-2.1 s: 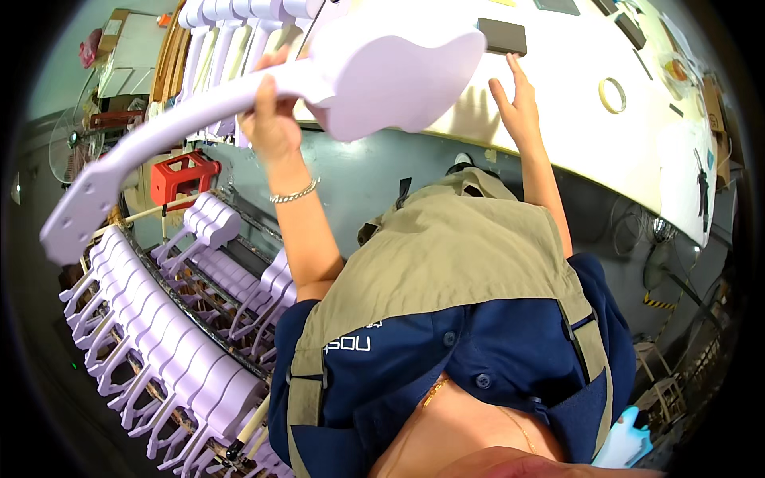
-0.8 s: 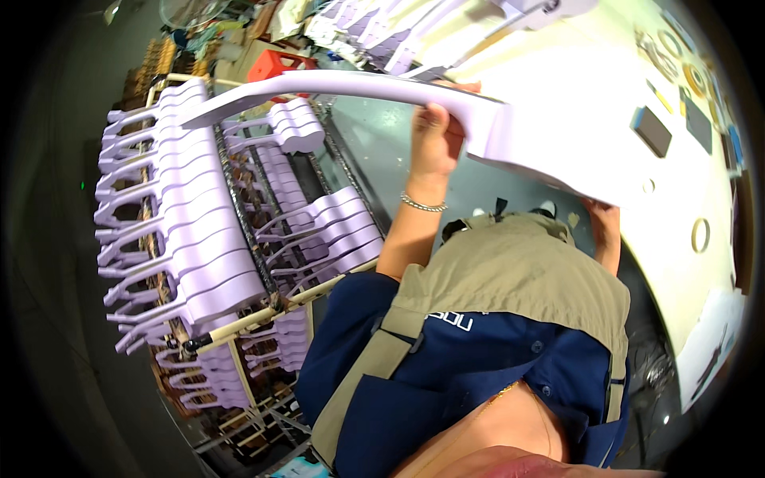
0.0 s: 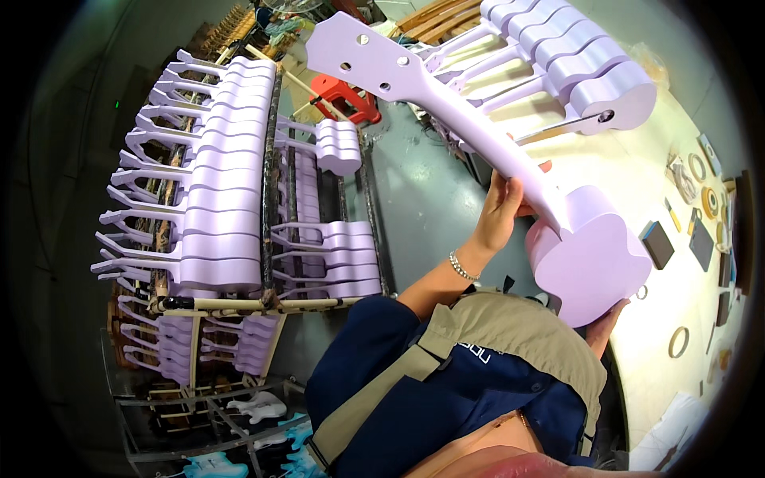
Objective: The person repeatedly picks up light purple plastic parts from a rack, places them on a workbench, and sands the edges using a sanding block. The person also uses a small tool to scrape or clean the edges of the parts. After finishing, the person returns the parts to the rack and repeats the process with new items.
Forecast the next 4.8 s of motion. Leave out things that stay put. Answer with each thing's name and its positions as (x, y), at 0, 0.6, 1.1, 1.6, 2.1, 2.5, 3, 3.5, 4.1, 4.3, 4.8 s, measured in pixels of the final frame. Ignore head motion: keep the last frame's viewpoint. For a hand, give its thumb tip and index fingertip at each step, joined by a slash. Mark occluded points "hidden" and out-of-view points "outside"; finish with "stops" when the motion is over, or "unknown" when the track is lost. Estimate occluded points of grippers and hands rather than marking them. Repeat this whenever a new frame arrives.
light purple ukulele: (564, 227) (562, 219) (543, 224) (407, 216) (424, 221) (599, 213) (616, 215) (610, 202) (621, 207) (627, 217) (633, 214)
thin purple masking tape strip: hidden hidden hidden hidden hidden hidden (646, 147) (641, 130) (622, 73) (510, 59) (406, 143)
left hand: (515, 178)/(502, 140) (502, 168)/(525, 158) (506, 192)/(509, 161) (416, 174)/(400, 159) (436, 185)/(416, 155) (630, 171)/(633, 116) (649, 154)/(642, 138) (638, 137)/(631, 127) (580, 9)/(580, 11) (469, 34)/(464, 37) (398, 138)/(397, 138)
right hand: (621, 281)/(614, 263) (628, 287)/(612, 266) (551, 257)/(540, 247) (566, 250)/(531, 254) (539, 234)/(529, 222) (578, 190)/(601, 156) (611, 178)/(637, 155) (610, 169)/(631, 147) (616, 201)/(632, 177) (632, 214)/(640, 192) (649, 219)/(667, 190)

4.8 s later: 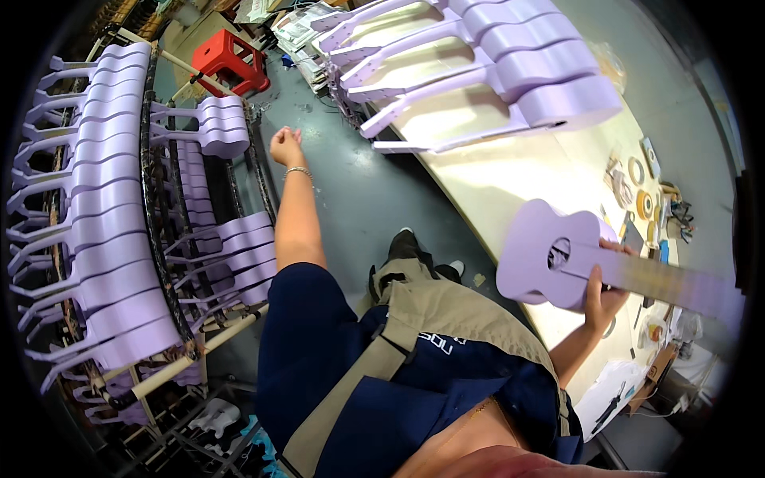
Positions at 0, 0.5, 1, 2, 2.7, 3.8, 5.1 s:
light purple ukulele: (580, 259) (576, 264) (596, 281) (542, 299) (546, 279) stops
gray and blue sanding block: (587, 245) (587, 245) (587, 245) (587, 245) (587, 245) (596, 249) (606, 248)
yellow-handled scraper knife: (605, 219) (605, 219) (605, 219) (605, 219) (605, 219) hidden (615, 240)
thin purple masking tape strip: (299, 131) (333, 70) hidden hidden hidden hidden hidden
left hand: (289, 127)/(288, 127) (324, 63)/(328, 67) (298, 76)/(297, 65) (571, 252)/(558, 259) (566, 253)/(552, 237) (560, 271)/(563, 231) (559, 275)/(565, 233)
right hand: (596, 269)/(621, 244) (596, 277)/(625, 260) (650, 294)/(652, 286) (568, 271)/(538, 268) (594, 258)/(589, 257) (579, 254)/(596, 240) (615, 247)/(623, 243)

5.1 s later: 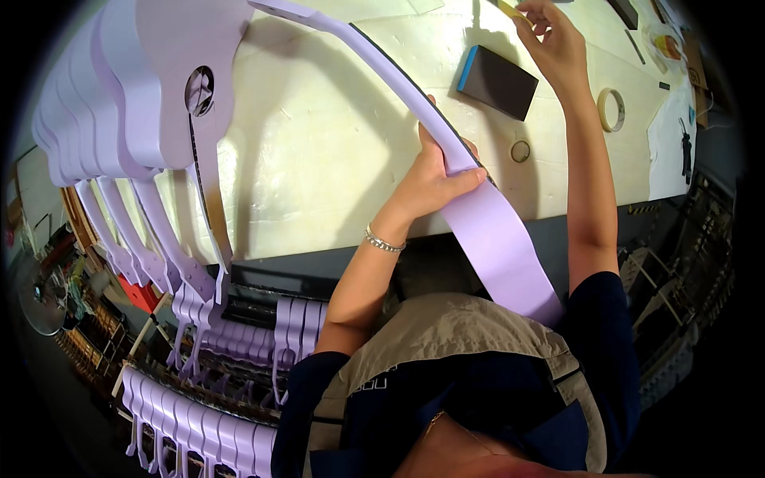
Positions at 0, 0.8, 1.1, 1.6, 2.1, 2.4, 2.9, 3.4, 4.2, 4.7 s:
gray and blue sanding block: (497, 82) (497, 82) (497, 82) (497, 82) (497, 82) (497, 82) (494, 83) (522, 159) (524, 154) (512, 144)
yellow-handled scraper knife: (508, 10) (538, 60) (528, 153) (527, 168) (532, 167) (535, 99) hidden hidden hidden hidden
left hand: (476, 171)/(427, 97) (435, 125)/(431, 105) (437, 124)/(435, 108) (439, 124)/(435, 106) (438, 124)/(435, 103) (463, 140)/(433, 105) (462, 145)/(427, 102) (437, 121)/(446, 109) (436, 120)/(442, 109) (434, 122)/(434, 103)
right hand: (521, 19)/(525, 3) (513, 68)/(507, 59) (498, 160)/(497, 152) (503, 171)/(499, 165) (505, 170)/(503, 162) (506, 120)/(508, 117) (486, 109)/(482, 58) (519, 171)/(510, 134) (512, 177)/(510, 139) (502, 164)/(501, 128)

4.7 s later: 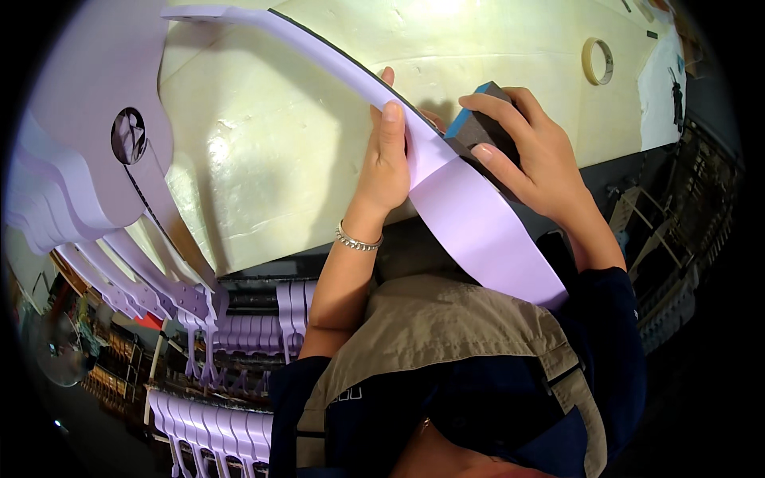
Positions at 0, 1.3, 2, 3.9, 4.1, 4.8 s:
light purple ukulele: (439, 173) (435, 173) (438, 174) (345, 30) (357, 39) (357, 44)
gray and blue sanding block: (484, 129) (324, 27) (317, 16) (548, 177) (512, 180) (501, 183)
left hand: (388, 105)/(389, 76) (394, 107)/(393, 79) (391, 101)/(398, 77) (405, 63)/(423, 66) (433, 101)/(475, 71) outside
right hand: (475, 147)/(470, 103) (305, 2)/outside (294, 5)/outside (563, 157)/(557, 121) (509, 175)/(511, 142) (485, 189)/(497, 157)

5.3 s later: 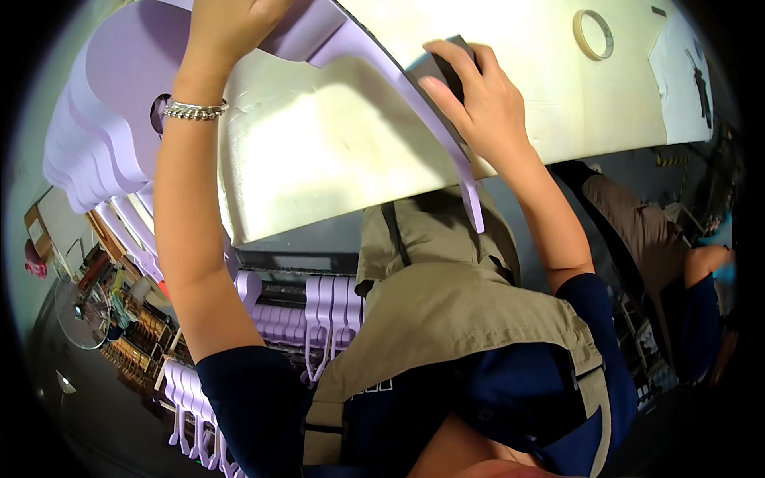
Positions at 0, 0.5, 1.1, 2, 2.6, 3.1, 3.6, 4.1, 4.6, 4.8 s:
light purple ukulele: (320, 33) (313, 35) (302, 31) (307, 39) (332, 46) (329, 42) (333, 102) (313, 378) (305, 361) (279, 362)
gray and blue sanding block: (445, 78) (411, 46) (396, 32) (448, 87) (496, 167) (516, 44) stops
left hand: outside outside outside outside outside (362, 96)/(350, 71) (494, 183)/(525, 189) (335, 300)/(329, 299) (289, 324)/(291, 326) (276, 326)/(274, 329)
right hand: (426, 86)/(435, 52) (385, 39)/(400, 7) (370, 20)/outside (429, 91)/(438, 58) (487, 166)/(489, 137) (434, 113)/(442, 64) (503, 155)/(496, 131) (330, 319)/(340, 308) (310, 287)/(314, 289) (297, 258)/(296, 263)

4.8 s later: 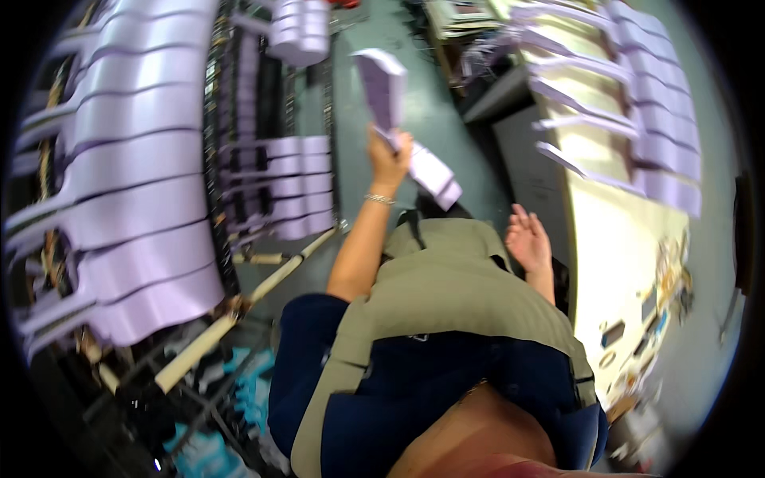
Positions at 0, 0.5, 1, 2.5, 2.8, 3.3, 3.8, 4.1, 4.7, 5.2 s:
light purple ukulele: (412, 161) (325, 95) (281, 112) (312, 124) (312, 124) hidden hidden hidden hidden hidden
light purple ukulele: (646, 189) (646, 189) (646, 189) (646, 189) (646, 189) (685, 233) (596, 347) (486, 378) (357, 396) (281, 385)
pair of light purple ukuleles: (642, 134) (642, 134) (642, 134) (642, 134) (642, 134) (642, 134) (638, 131) (630, 123) (513, 380) (386, 433)
left hand: (402, 136)/(394, 131) (308, 115)/(301, 117) (256, 131)/(253, 134) (392, 114)/(391, 121) (457, 90)/(452, 101) (607, 135)/(598, 150) (590, 99)/(593, 108) (590, 78)/(589, 85) (536, 365)/(553, 361) (395, 419)/(400, 424)
right hand: (533, 215)/(518, 206) (526, 186)/(511, 184) (477, 166)/(464, 169) (610, 203)/(620, 185) (603, 186)/(601, 168) (674, 229)/(682, 223) (599, 404)/(593, 407) (499, 398)/(495, 396) (362, 411)/(359, 408) (259, 390)/(254, 384)

